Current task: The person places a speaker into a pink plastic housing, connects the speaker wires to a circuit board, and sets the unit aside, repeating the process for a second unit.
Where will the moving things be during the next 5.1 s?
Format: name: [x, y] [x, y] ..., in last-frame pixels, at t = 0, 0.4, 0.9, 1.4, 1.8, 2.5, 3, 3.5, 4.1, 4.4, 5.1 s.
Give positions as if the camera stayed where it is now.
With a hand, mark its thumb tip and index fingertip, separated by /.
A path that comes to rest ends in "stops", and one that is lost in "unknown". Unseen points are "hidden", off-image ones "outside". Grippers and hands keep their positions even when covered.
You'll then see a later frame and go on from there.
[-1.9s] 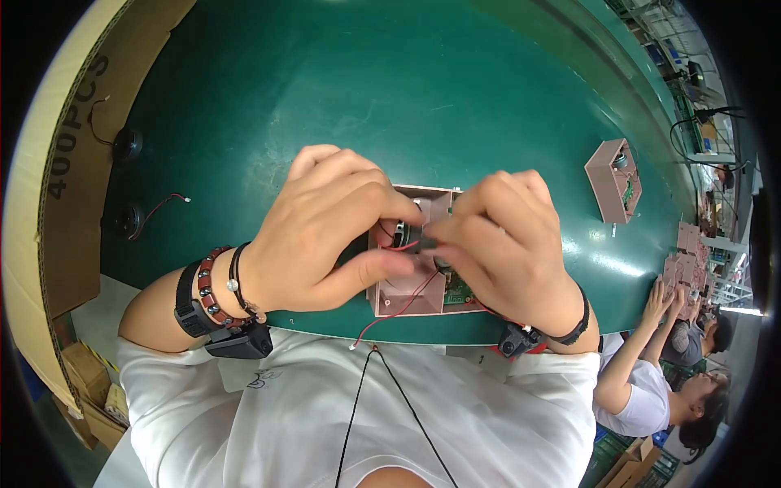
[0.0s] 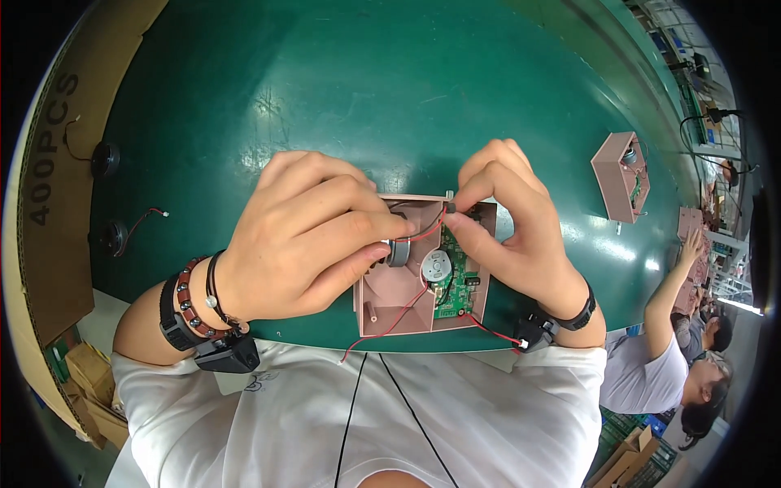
pink plastic housing with circuit board: [422, 266] [420, 266] [421, 266] [421, 266] [422, 267] [417, 270] [406, 268] [409, 270] [415, 267] [414, 267] [409, 265]
round black speaker with wires: [395, 246] [393, 246] [395, 246] [394, 246] [392, 241] [393, 246] [384, 244] [387, 243] [391, 243] [388, 244] [378, 243]
left hand: [365, 247]/[391, 228] [361, 240]/[387, 224] [369, 243]/[389, 229] [369, 243]/[391, 224] [370, 238]/[410, 202] [365, 242]/[399, 204] [355, 240]/[387, 205] [356, 240]/[392, 205] [358, 239]/[390, 205] [355, 240]/[386, 208] [343, 236]/[369, 223]
right hand: [456, 216]/[465, 209] [451, 226]/[462, 213] [442, 225]/[452, 214] [447, 223]/[459, 215] [450, 219]/[462, 205] [449, 227]/[456, 215] [439, 235]/[445, 220] [453, 230]/[454, 220] [445, 230]/[457, 225] stops

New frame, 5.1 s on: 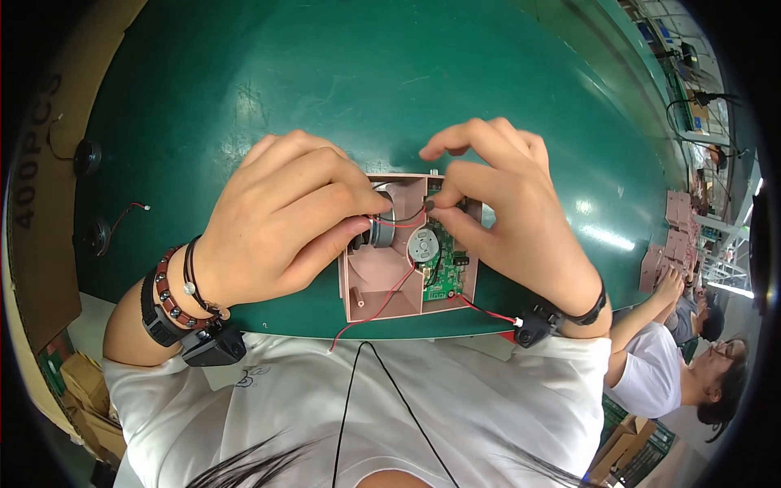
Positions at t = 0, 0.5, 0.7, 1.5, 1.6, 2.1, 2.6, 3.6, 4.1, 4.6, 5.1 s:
pink plastic housing with circuit board: [410, 248] [420, 249] [422, 249] [419, 245] [418, 242] [420, 244] [470, 172] [625, 148] stops
round black speaker with wires: [377, 226] [380, 225] [381, 217] [378, 216] [377, 213] [382, 220] [450, 143] hidden hidden hidden hidden
pink plastic housing with circuit board: hidden hidden hidden hidden hidden hidden outside outside outside [354, 182] [373, 254]
round black speaker with wires: [87, 157] [87, 157] [87, 157] [87, 157] [87, 157] [87, 157] [87, 157] hidden hidden [113, 115] [384, 175]
left hand: [339, 220]/[367, 204] [357, 211]/[377, 206] [372, 200]/[394, 192] [397, 194]/[399, 186] [397, 196]/[399, 187] [377, 223]/[395, 182] [345, 204]/[358, 128] [240, 98]/[237, 81] [110, 138]/[96, 106] [126, 132]/[105, 93] [359, 199]/[372, 185]
right hand: [449, 208]/[461, 208] [452, 184]/[455, 189] [446, 182]/[450, 180] [433, 191]/[442, 187] [432, 192]/[441, 189] [443, 193]/[449, 184] [406, 239]/[395, 180] outside [447, 36]/[455, 24] [348, 281]/[306, 270] [379, 237]/[394, 98]

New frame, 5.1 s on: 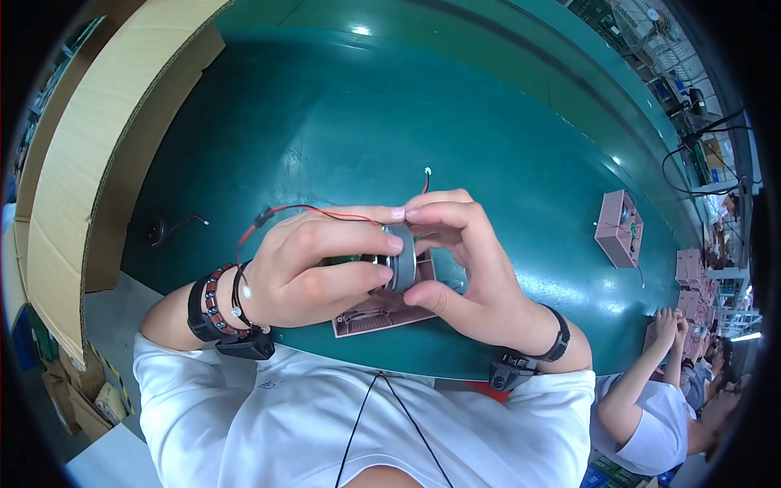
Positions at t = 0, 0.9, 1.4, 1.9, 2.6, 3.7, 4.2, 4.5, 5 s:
pink plastic housing with circuit board: [384, 305] [388, 271] [404, 279] [399, 271] stops
round black speaker with wires: [395, 257] [477, 155] [420, 203] [395, 243] [380, 242] stops
left hand: [381, 270]/[387, 263] [362, 344]/[383, 315] [340, 247]/[363, 234] [351, 232]/[372, 198] [366, 298]/[378, 191] [359, 310]/[380, 194] [359, 313]/[375, 197] [359, 306]/[367, 218] [329, 282]/[363, 262]
right hand: [391, 296]/[407, 209] [485, 193]/[510, 125] [430, 244]/[442, 169] [410, 279]/[405, 223] [401, 273]/[393, 220] [405, 275]/[395, 229] [402, 274]/[394, 227] stops

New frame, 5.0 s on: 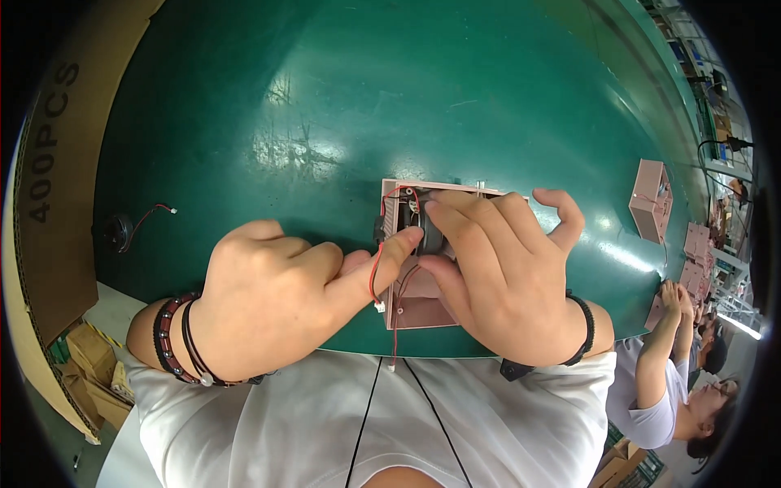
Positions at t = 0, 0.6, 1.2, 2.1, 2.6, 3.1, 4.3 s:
round black speaker with wires: [422, 224] [416, 224] [417, 227] [434, 236] [422, 223] [418, 226] [409, 223]
left hand: [346, 271]/[389, 245] [339, 255]/[387, 246] [369, 222]/[394, 212] [426, 212]/[436, 206] [426, 237]/[418, 233] [419, 245]/[438, 203] [407, 230]/[416, 178]
right hand: [431, 256]/[434, 205] [454, 252]/[452, 211] [501, 190]/[493, 183] [469, 298]/[484, 257] [484, 241]/[483, 233] [487, 210]/[488, 207] [469, 216]/[483, 208]

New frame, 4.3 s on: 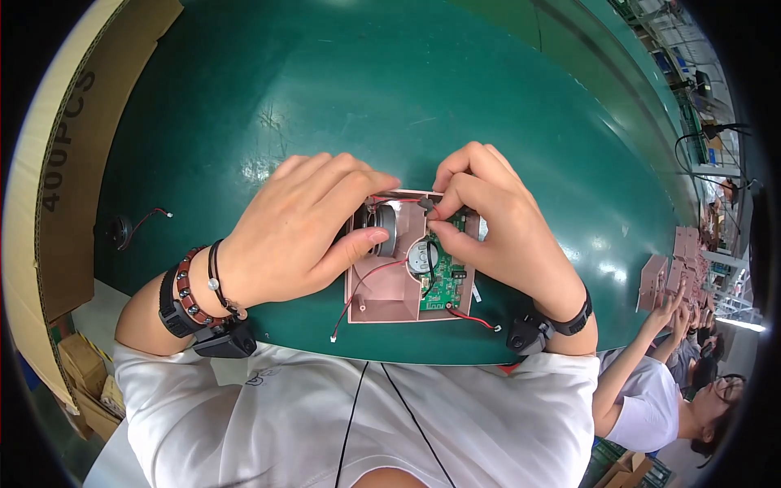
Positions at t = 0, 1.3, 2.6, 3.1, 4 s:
pink plastic housing with circuit board: [412, 256] [392, 252] [399, 252] [401, 251] [408, 243]
round black speaker with wires: [379, 229] [354, 234] [359, 237] [365, 234] [374, 222]
left hand: [377, 235]/[384, 187] [364, 222]/[367, 211] [375, 228]/[384, 216] [380, 233]/[392, 203] [377, 189]/[375, 170]
right hand: [438, 223]/[448, 214] [424, 217]/[426, 206] [429, 207]/[433, 207] [431, 218]/[435, 211] [402, 317]/[401, 316]

